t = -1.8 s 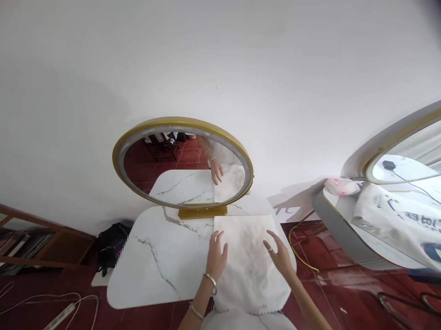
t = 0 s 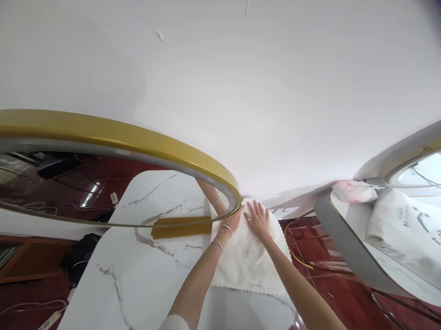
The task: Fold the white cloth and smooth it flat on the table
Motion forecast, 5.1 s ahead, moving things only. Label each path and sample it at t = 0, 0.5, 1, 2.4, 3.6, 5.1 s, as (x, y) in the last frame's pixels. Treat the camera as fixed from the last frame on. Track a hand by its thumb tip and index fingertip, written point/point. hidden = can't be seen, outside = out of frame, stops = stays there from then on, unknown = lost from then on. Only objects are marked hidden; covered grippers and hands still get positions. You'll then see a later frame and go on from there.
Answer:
white cloth: (247, 247) (248, 255) (248, 246) (170, 297) (180, 289) (115, 314)
right hand: (247, 213)/(248, 203) (256, 248)/(257, 232) (256, 238)/(263, 223) (182, 290)/(185, 269) (176, 281)/(185, 260) (105, 314)/(98, 296)

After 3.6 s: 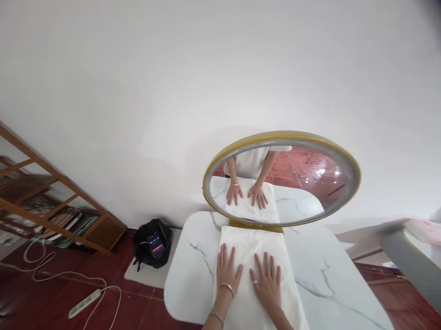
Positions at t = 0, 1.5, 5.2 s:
white cloth: (256, 280) (203, 283) (344, 245)
left hand: (238, 265)/(233, 247) (177, 293)/(174, 276) (294, 177)/(287, 176)
right hand: (251, 271)/(256, 255) (194, 281)/(191, 263) unknown

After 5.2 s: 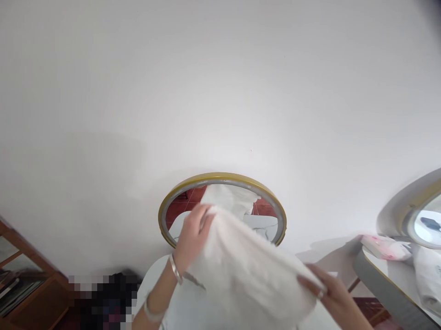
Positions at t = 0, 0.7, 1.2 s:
white cloth: (252, 273) (246, 213) (253, 226)
left hand: (214, 212)/(217, 211) (267, 188)/(255, 185) (286, 208)/(284, 212)

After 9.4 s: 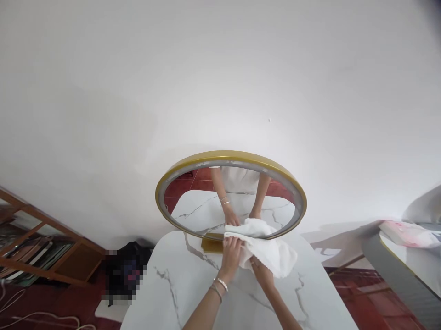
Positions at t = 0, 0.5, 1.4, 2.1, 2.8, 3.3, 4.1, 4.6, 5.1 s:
white cloth: (265, 253) (259, 260) (225, 305) (221, 313) (210, 321) (306, 323) (305, 329) (301, 324) (296, 312)
left hand: (241, 244)/(243, 243) (228, 258)/(232, 248) (190, 272)/(194, 270) (182, 295)/(196, 291) (171, 290)/(179, 286) (226, 303)/(225, 294) (260, 280)/(260, 273) (252, 262)/(252, 258) (269, 265)/(263, 249)
right hand: (252, 255)/(255, 251) (276, 268)/(286, 258) (257, 282)/(253, 280) (215, 285)/(208, 278) (269, 306)/(275, 318) outside/(375, 301) (322, 292)/(317, 279) (323, 271)/(319, 273) (288, 277)/(283, 260)

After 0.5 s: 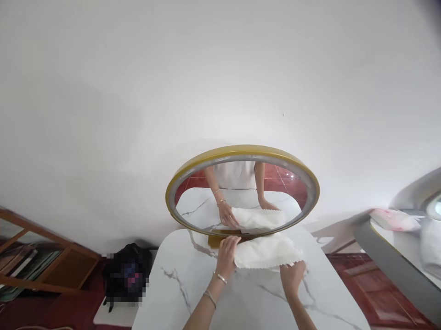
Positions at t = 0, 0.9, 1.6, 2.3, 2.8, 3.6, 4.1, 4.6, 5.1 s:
white cloth: (267, 253) (240, 299) (237, 307) (233, 316) (331, 307) (314, 312) (309, 308) (304, 297) (297, 280)
left hand: (237, 253)/(240, 243) (203, 270)/(206, 268) (196, 294)/(210, 289) (190, 290)/(197, 285) (254, 298)/(250, 288) (269, 271)/(268, 265) (259, 255)/(259, 251) (275, 257)/(268, 242) (265, 241)/(261, 230)
right hand: (282, 259)/(291, 249) (268, 274)/(263, 272) (227, 281)/(220, 274) (288, 296)/(293, 305) (406, 305)/(386, 281) (327, 277)/(321, 266) (324, 258)/(320, 260) (294, 266)/(288, 251) (269, 242)/(265, 232)

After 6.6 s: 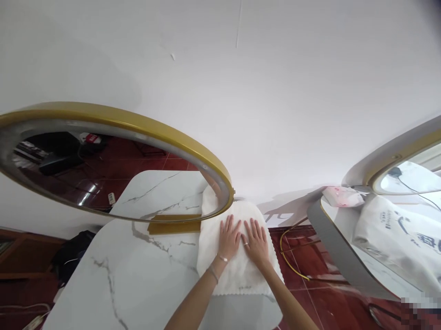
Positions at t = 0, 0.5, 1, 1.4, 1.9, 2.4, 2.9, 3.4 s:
white cloth: (237, 251) (239, 291) (237, 287) (170, 296) (181, 292) (155, 293) (135, 269) (120, 260)
left hand: (239, 234)/(241, 222) (236, 295)/(238, 275) (221, 256)/(218, 239) (159, 266)/(159, 250) (176, 278)/(176, 258) (155, 274)/(154, 255) (139, 244)/(138, 230) (118, 240)/(118, 228)
right hand: (244, 235)/(245, 221) (247, 280)/(250, 259) (246, 275)/(248, 256) (183, 281)/(184, 264) (194, 284)/(197, 265) (168, 280)/(172, 261) (147, 247)/(151, 231) (130, 234)/(136, 223)

